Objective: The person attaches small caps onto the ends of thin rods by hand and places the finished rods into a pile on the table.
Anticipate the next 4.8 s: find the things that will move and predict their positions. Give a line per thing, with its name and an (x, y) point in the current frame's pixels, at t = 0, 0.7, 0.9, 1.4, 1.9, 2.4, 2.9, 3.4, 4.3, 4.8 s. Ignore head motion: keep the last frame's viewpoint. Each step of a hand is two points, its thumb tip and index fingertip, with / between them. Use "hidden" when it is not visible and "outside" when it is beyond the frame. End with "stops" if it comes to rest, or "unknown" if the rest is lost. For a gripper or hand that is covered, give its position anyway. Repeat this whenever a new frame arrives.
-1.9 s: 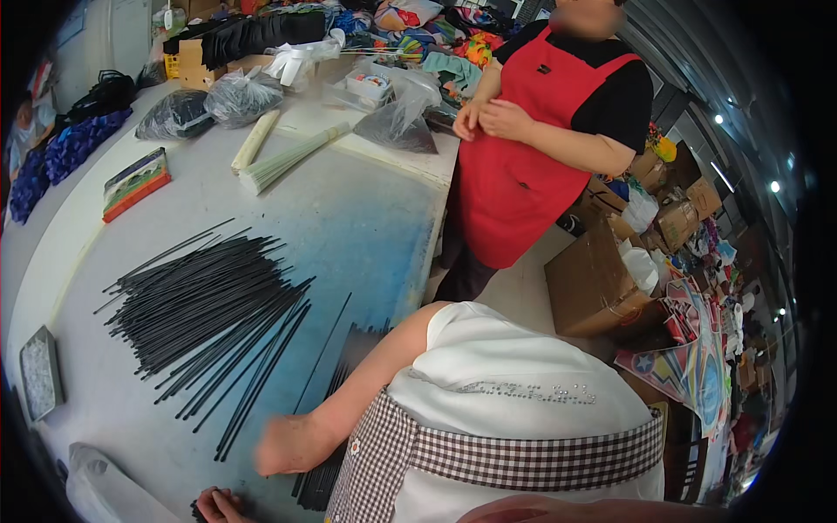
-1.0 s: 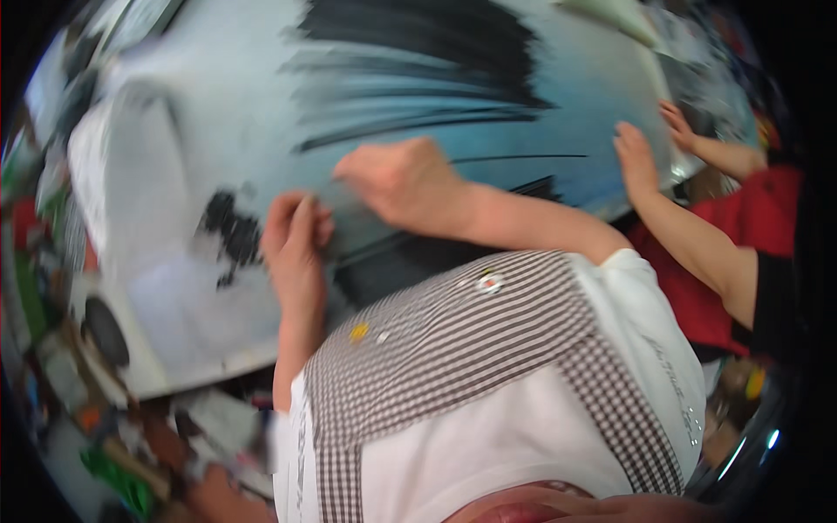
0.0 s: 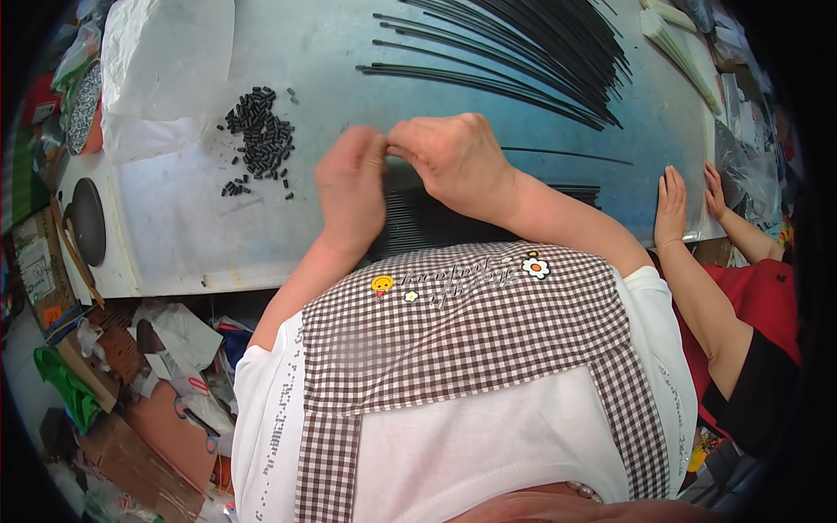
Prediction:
thin black rod: hidden hidden hidden (517, 158) (500, 146) (496, 151) (506, 160) (481, 99) hidden hidden
thin black rod: hidden hidden hidden hidden hidden hidden hidden hidden (494, 157) (531, 104)
left hand: (380, 138)/(385, 146) (275, 199)/(266, 198) (285, 187)/(275, 190) (328, 155)/(322, 144) (320, 149)/(327, 155) (320, 149)/(325, 156) (319, 165)/(326, 186) (291, 167)/(293, 161) (285, 143)/(281, 141) (289, 135)/(287, 125)
right hand: (401, 149)/(396, 144) (397, 188)/(400, 181) (384, 190)/(389, 181) (383, 164)/(384, 154) (375, 162)/(377, 155) (370, 167)/(374, 158) (365, 187)/(373, 181) (409, 130)/(406, 112) (423, 158)/(418, 155) (435, 84)/(419, 73)

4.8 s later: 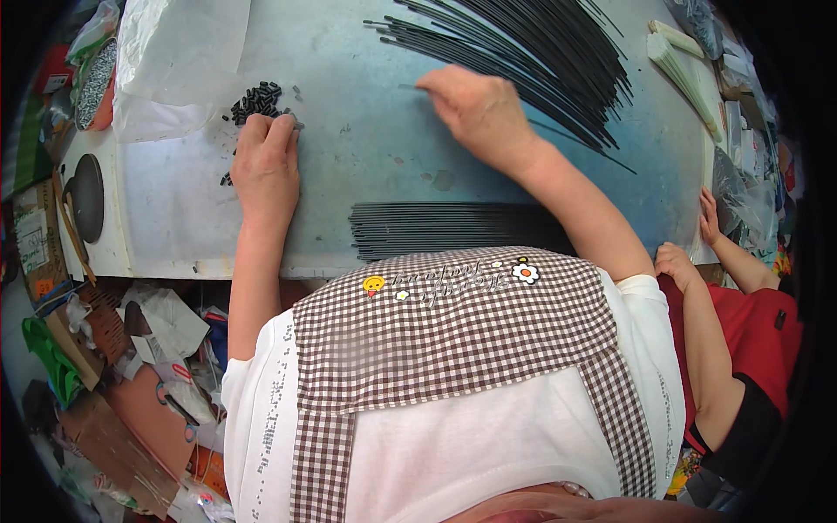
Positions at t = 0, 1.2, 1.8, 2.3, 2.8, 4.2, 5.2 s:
thin black rod: (530, 122) (497, 153) (497, 164) (497, 99) (497, 99) hidden hidden
thin black rod: hidden hidden hidden hidden (489, 168) (491, 131) (491, 131)
left hand: (291, 134)/(290, 124) (348, 154)/(351, 146) (352, 157)/(351, 152) (297, 135)/(293, 129) (342, 155)/(348, 146) (291, 122)/(287, 122) (329, 145)/(326, 145)
right hand: (437, 95)/(422, 83) (400, 155)/(376, 145) (396, 158)/(389, 146) (404, 207)/(402, 199) (405, 156)/(386, 146) (405, 127)/(404, 109) (373, 161)/(375, 155)

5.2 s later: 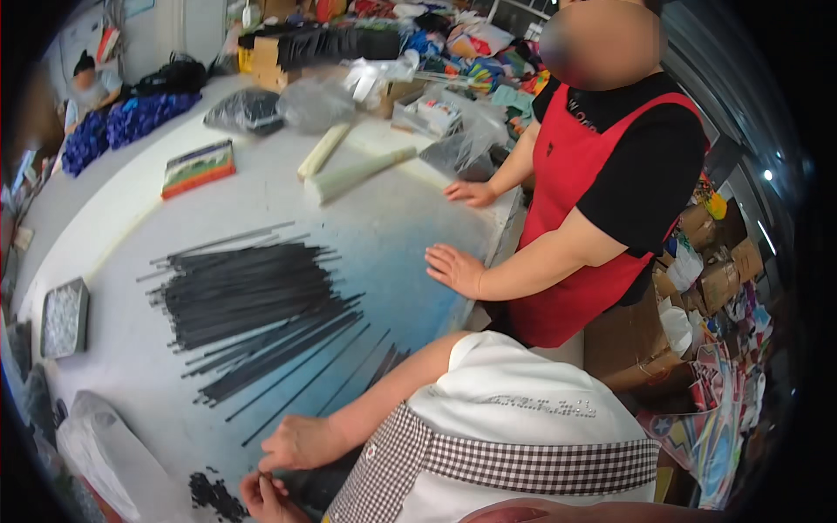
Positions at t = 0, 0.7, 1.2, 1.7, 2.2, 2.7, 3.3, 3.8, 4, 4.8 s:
thin black rod: (327, 403) (330, 394) (308, 387) (281, 359) stops
thin black rod: hidden hidden hidden hidden hidden hidden hidden hidden (351, 411) (333, 392)
left hand: (256, 474)/(255, 475) (256, 470)/(264, 467) (254, 477)/(255, 471) (294, 470)/(295, 467) (250, 478)/(247, 476) (218, 471)/(212, 466) (239, 461)/(232, 453) (234, 463)/(233, 458) (230, 464)/(233, 459) (246, 462)/(255, 460)
right hand: (281, 462)/(278, 459) (283, 467)/(281, 460) (276, 460)/(265, 450) (465, 418)/(390, 280) (207, 223)/(191, 168) (306, 444)/(290, 437) (338, 453)/(331, 449) (336, 445)/(330, 446) (311, 439)/(303, 441) (297, 435)/(278, 444)

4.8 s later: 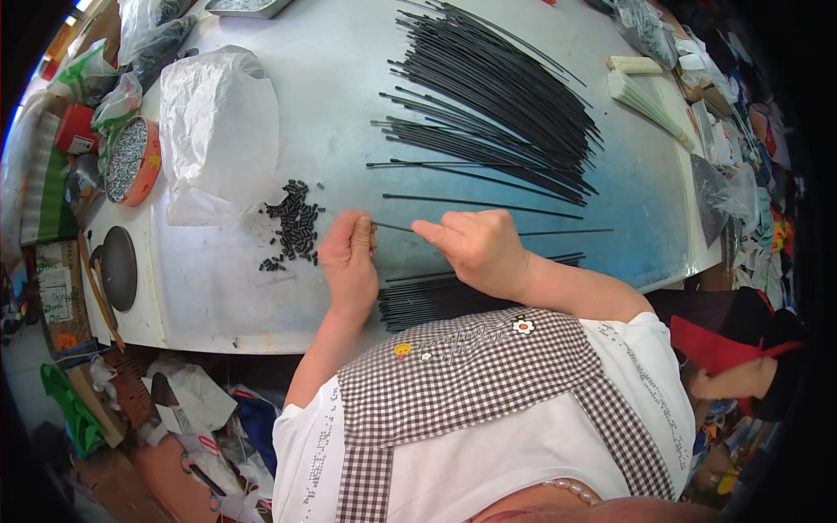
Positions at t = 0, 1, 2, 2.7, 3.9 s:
thin black rod: (494, 234) (497, 207) hidden hidden hidden
thin black rod: hidden hidden (545, 227) (524, 211) (609, 241)
left hand: (364, 217)/(374, 224) (314, 185)/(305, 187) (333, 165)/(318, 153) (295, 193)/(293, 190) (373, 168)/(369, 169)
right hand: (443, 238)/(418, 229) (416, 279)/(414, 269) (472, 211)/(479, 207) (462, 222)/(454, 209) (563, 208)/(563, 203)

